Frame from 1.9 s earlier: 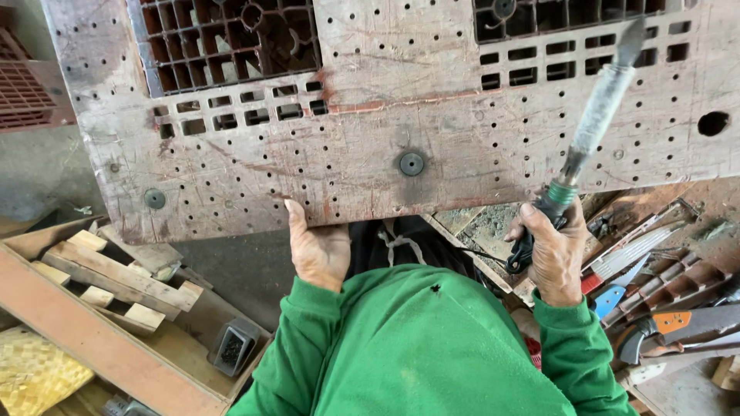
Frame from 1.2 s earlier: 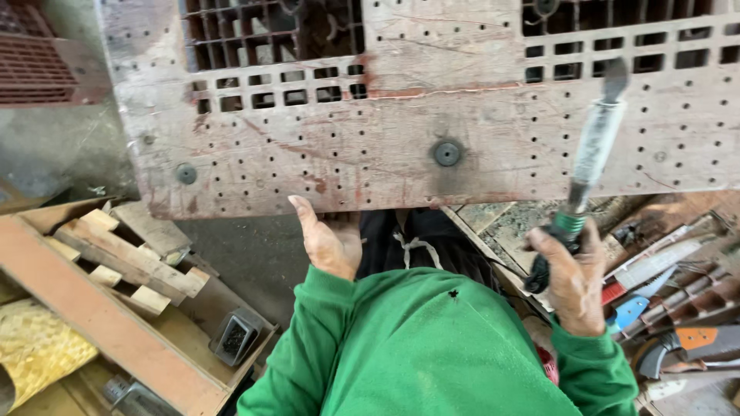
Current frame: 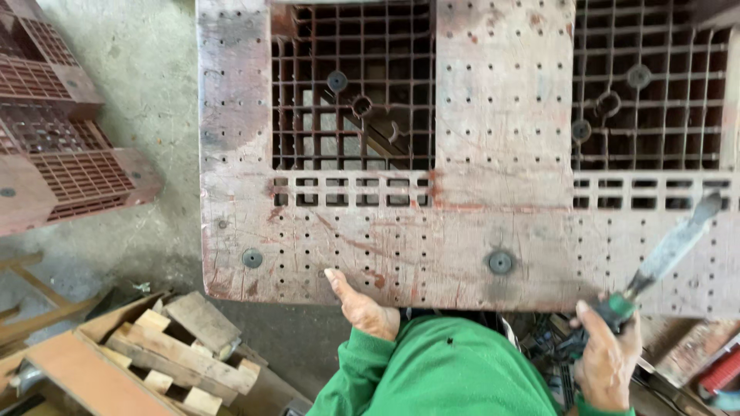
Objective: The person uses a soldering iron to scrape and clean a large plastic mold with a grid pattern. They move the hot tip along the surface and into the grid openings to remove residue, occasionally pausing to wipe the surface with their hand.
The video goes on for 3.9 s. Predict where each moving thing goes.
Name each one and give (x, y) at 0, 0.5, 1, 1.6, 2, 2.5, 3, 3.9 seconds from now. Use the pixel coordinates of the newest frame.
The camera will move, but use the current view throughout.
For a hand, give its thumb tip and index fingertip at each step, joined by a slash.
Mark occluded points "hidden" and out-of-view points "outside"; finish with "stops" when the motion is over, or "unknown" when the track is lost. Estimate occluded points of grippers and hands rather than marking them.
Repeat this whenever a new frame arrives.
soldering iron with green and black handle: (639, 283) (618, 303) (591, 306) (566, 332) (584, 289) (559, 341) (556, 344) (551, 329)
large reddish-grey plastic grid pallet (mold): (491, 133) (495, 135) (494, 143) (495, 150) (478, 151) stops
left hand: (328, 279)/(341, 265) (316, 264)/(332, 255) (304, 246)/(315, 233) (364, 287)/(377, 302) (359, 213)/(344, 213) (387, 138)/(406, 122) (383, 139)/(381, 142) (392, 139)/(390, 134)
right hand: (585, 306)/(602, 303) (561, 322)/(582, 319) (537, 326)/(557, 319) (544, 369)/(554, 352) (536, 310)/(545, 314) (546, 329)/(526, 342) (547, 334)/(523, 346) (548, 316)/(525, 331)

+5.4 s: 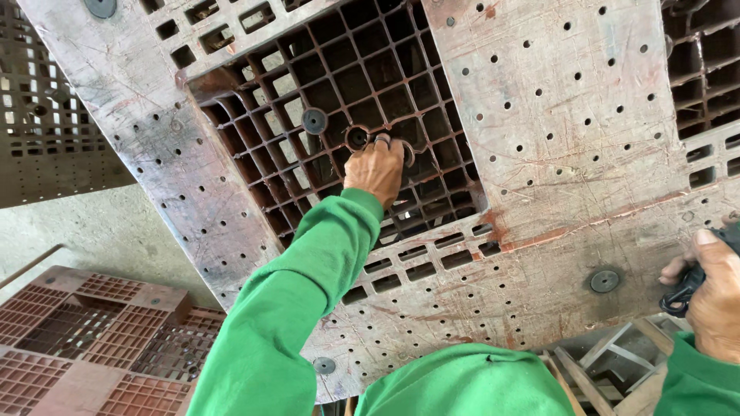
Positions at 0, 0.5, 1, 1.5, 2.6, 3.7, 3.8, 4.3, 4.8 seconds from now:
soldering iron with green and black handle: (715, 257) (711, 257) (716, 258) (714, 256) (711, 260) (711, 254) (730, 242) outside outside
left hand: (388, 161)/(388, 153) (396, 164)/(388, 146) (384, 215)/(382, 158) (401, 211)/(398, 147) (401, 214)/(404, 166) (391, 195)/(388, 156) (411, 174)/(408, 151) (559, 349)/(565, 334) (716, 356)/(696, 337)
right hand: (705, 240)/(687, 264) (702, 237)/(685, 261) (708, 246)/(689, 267) (707, 239)/(713, 230) (705, 242)/(715, 230) (700, 234)/(683, 250) (698, 235)/(693, 247) (690, 225)/(705, 220) outside

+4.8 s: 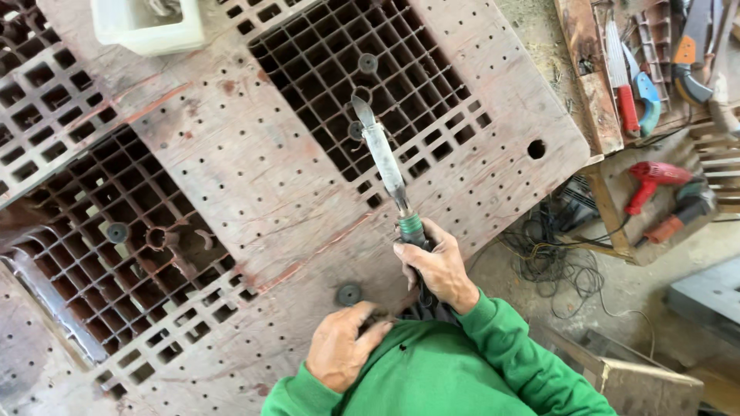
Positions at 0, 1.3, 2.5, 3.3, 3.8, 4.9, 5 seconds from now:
soldering iron with green and black handle: (399, 196) (674, 132) (586, 164) (572, 175) (572, 175) (526, 174) (524, 175)
left hand: (388, 326)/(384, 315) (553, 170)/(547, 165) (498, 81)/(473, 108) (494, 80)/(472, 110) (428, 91)/(424, 90) (446, 101)/(424, 133) (442, 102)/(421, 133)
right hand: (401, 247)/(403, 237) (684, 170)/(634, 160) (610, 191)/(605, 174) (603, 195)/(603, 177) (605, 197)/(601, 177) (561, 206)/(544, 205) (560, 205)/(543, 202)

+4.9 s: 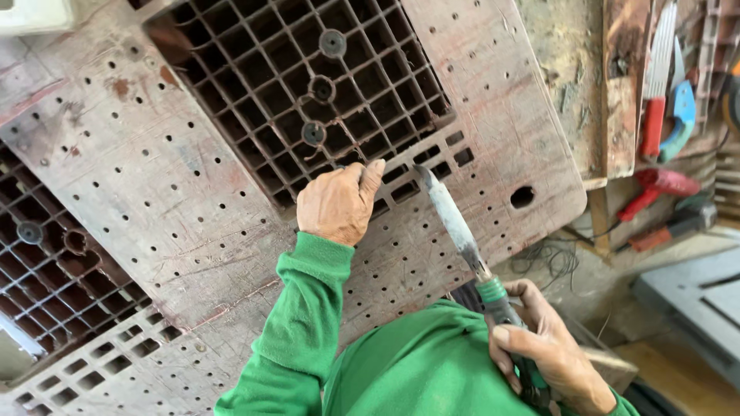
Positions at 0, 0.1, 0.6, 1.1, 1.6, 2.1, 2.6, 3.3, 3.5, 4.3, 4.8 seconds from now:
soldering iron with green and black handle: (476, 261) (475, 260) (478, 255) (480, 252) (482, 259) (477, 256) (481, 265) (475, 256) (475, 250) (491, 235) (496, 228)
right hand: (498, 330)/(489, 301) (499, 323)/(490, 296) (509, 311)/(506, 266) (511, 309)/(509, 263) (517, 311)/(508, 268) (512, 310)/(503, 268) (512, 315)/(504, 274) (505, 309)/(499, 265) (500, 299)/(497, 253) (518, 280)/(512, 233) (521, 279)/(520, 234)

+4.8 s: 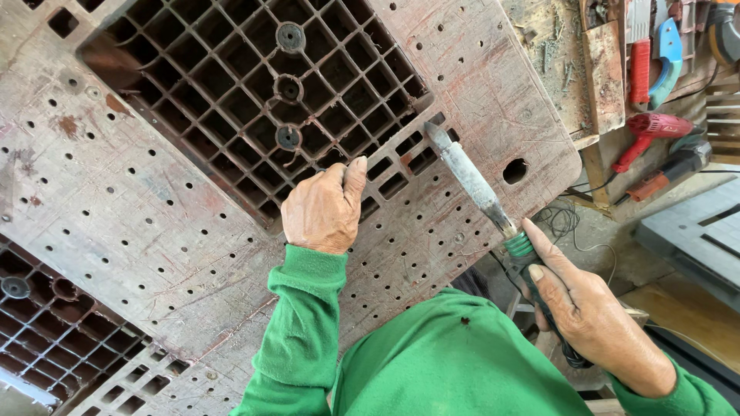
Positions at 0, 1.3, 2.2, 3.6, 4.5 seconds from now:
soldering iron with green and black handle: (502, 220) (503, 233) (415, 284) (400, 288) (395, 288)
left hand: (365, 162)/(340, 198) (342, 159)/(338, 156) (267, 193)/(261, 184) (250, 198)/(241, 186) (241, 195)/(234, 178)
right hand: (532, 272)/(527, 223) (518, 300)/(521, 250) (450, 342)/(452, 284) (446, 334)/(431, 283) (440, 328)/(420, 274)

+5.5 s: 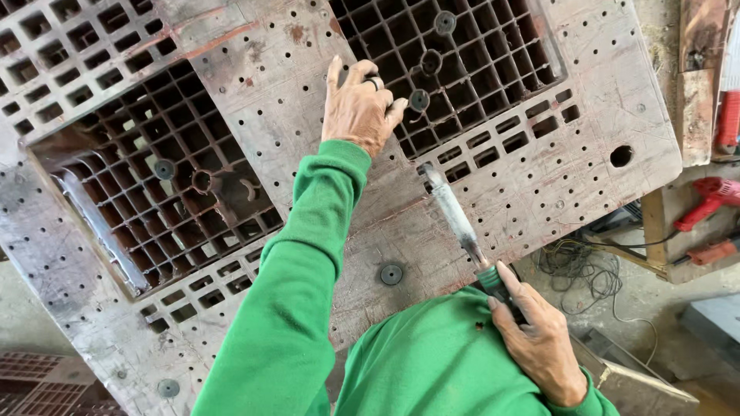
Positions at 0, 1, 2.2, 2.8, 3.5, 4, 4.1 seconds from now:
soldering iron with green and black handle: (475, 252) (479, 247) (503, 177) (467, 226) (462, 233) (500, 236) (504, 235)
left hand: (403, 102)/(384, 112) (404, 100)/(384, 112) (403, 82)/(395, 77) (403, 117)/(382, 119) (407, 106)/(379, 115) (406, 103)/(384, 111) (408, 102)/(389, 110)
right hand: (491, 302)/(500, 263) (502, 299)/(508, 254) (524, 208)/(525, 177) (496, 276)/(496, 231) (481, 286)/(492, 238) (511, 301)/(508, 274) (520, 290)/(509, 273)

